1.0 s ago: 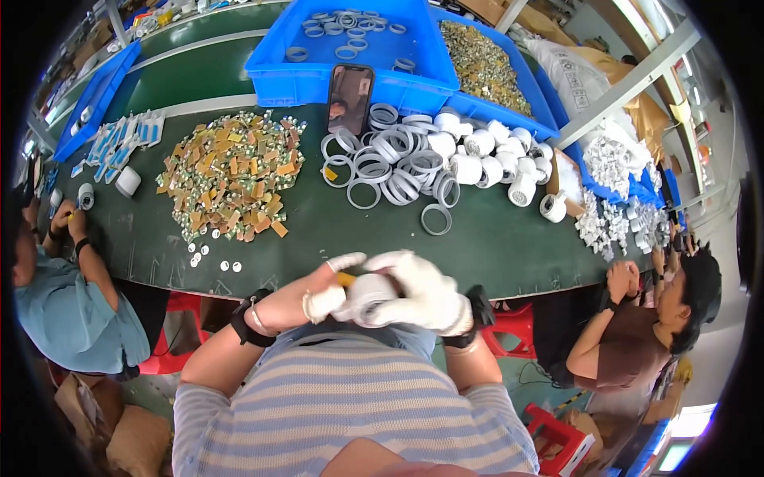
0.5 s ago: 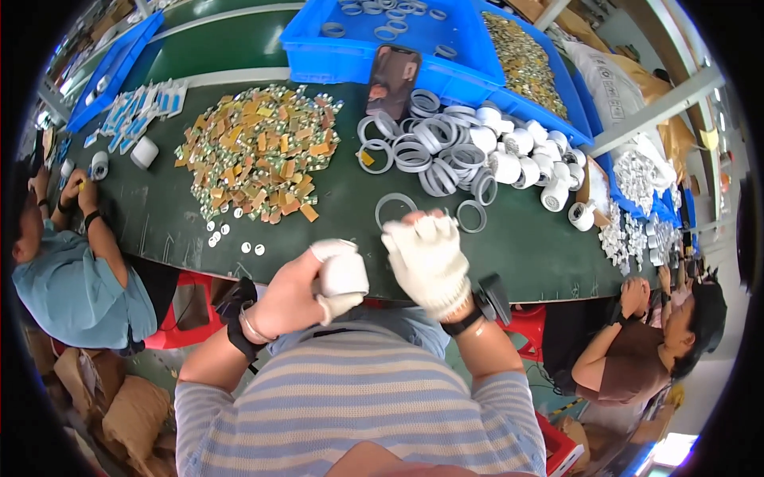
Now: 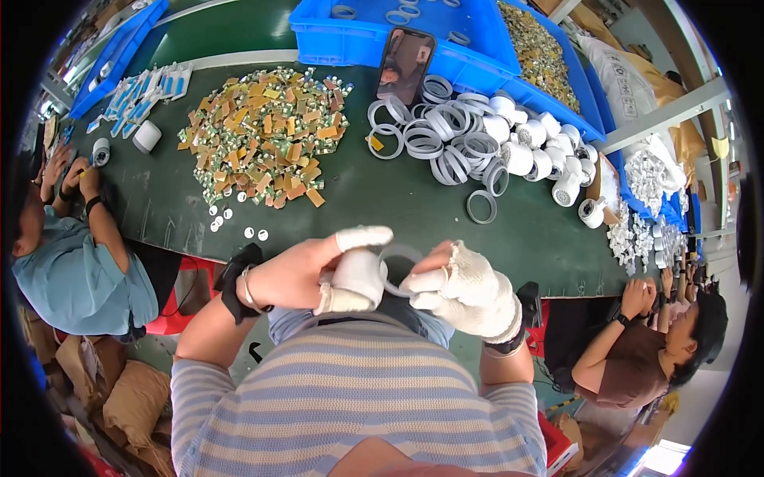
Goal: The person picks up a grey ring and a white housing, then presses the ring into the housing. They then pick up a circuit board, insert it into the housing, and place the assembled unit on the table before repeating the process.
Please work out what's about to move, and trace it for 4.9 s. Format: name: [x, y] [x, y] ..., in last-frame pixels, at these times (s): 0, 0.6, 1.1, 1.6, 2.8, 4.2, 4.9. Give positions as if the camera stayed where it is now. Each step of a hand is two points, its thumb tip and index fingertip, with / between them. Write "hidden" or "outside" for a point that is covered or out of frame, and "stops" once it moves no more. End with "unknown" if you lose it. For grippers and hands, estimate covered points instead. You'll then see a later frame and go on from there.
white plastic housing: [358, 279] [351, 308] [375, 239] [377, 241] [414, 259] [416, 286] [411, 279]
grey plastic ring: [400, 270] [398, 294] [385, 271] [383, 266] [417, 262] hidden hidden
small yellow circuit board: hidden [355, 262] hidden hidden [337, 225] [367, 261] [367, 265]
left hand: [362, 315]/[384, 243] [347, 339]/[377, 295] [345, 275]/[365, 206] [378, 301]/[363, 205] [369, 282]/[380, 230] [371, 276]/[379, 260] [374, 279]/[381, 258]
right hand: [412, 313]/[409, 292] [420, 310]/[413, 295] [407, 290]/[413, 269] [404, 284]/[406, 264] [414, 245]/[413, 235] [400, 270]/[403, 262] [404, 268]/[408, 262]

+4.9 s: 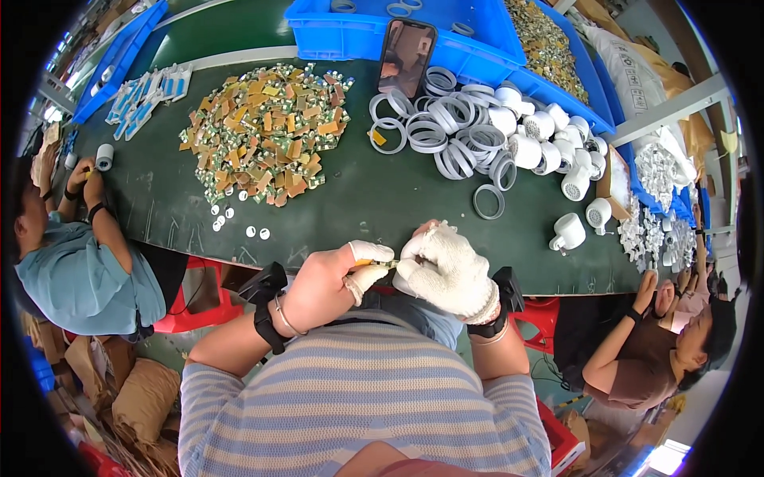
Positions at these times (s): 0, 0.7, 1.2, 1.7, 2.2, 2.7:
white plastic housing: [412, 280] [412, 284] [405, 277] [225, 208] [150, 142] [150, 142]
small yellow circuit board: [370, 264] [369, 263] [259, 237] [159, 208] [320, 205] hidden
white plastic housing: [568, 231] [568, 231] [568, 231] [568, 231] [566, 230] [365, 241]
left hand: [377, 277]/[384, 257] [381, 278]/[386, 260] [376, 279]/[381, 264] [186, 203]/[183, 190] [324, 243]/[315, 187] [356, 243]/[363, 207]
right hand: [408, 266]/[411, 261] [403, 274]/[406, 266] [392, 279]/[401, 269] [407, 275]/[410, 247] [557, 230]/[582, 221] [465, 230]/[481, 207]

